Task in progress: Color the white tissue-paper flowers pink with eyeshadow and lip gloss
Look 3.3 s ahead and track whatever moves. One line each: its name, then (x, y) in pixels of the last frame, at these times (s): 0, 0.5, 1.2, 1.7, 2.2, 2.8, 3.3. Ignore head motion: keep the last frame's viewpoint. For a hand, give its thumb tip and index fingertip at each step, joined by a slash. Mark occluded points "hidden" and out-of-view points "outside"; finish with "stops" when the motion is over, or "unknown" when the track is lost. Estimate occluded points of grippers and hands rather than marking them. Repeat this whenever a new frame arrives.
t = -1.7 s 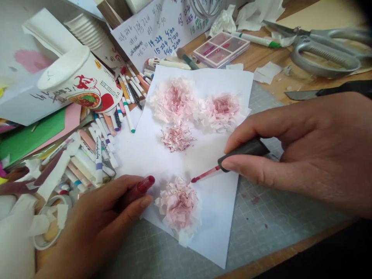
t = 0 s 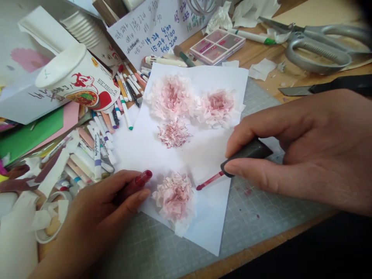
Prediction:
lip gloss wand with black cap: (240, 158) (238, 162) (237, 165) (240, 168) (246, 162) (243, 170) (249, 169)
right hand: (225, 163)/(233, 167) (224, 167)/(231, 174) (220, 170)/(232, 174) (230, 175)/(237, 182) (230, 170)/(237, 176) (233, 174)/(235, 182) (235, 175)/(240, 181)

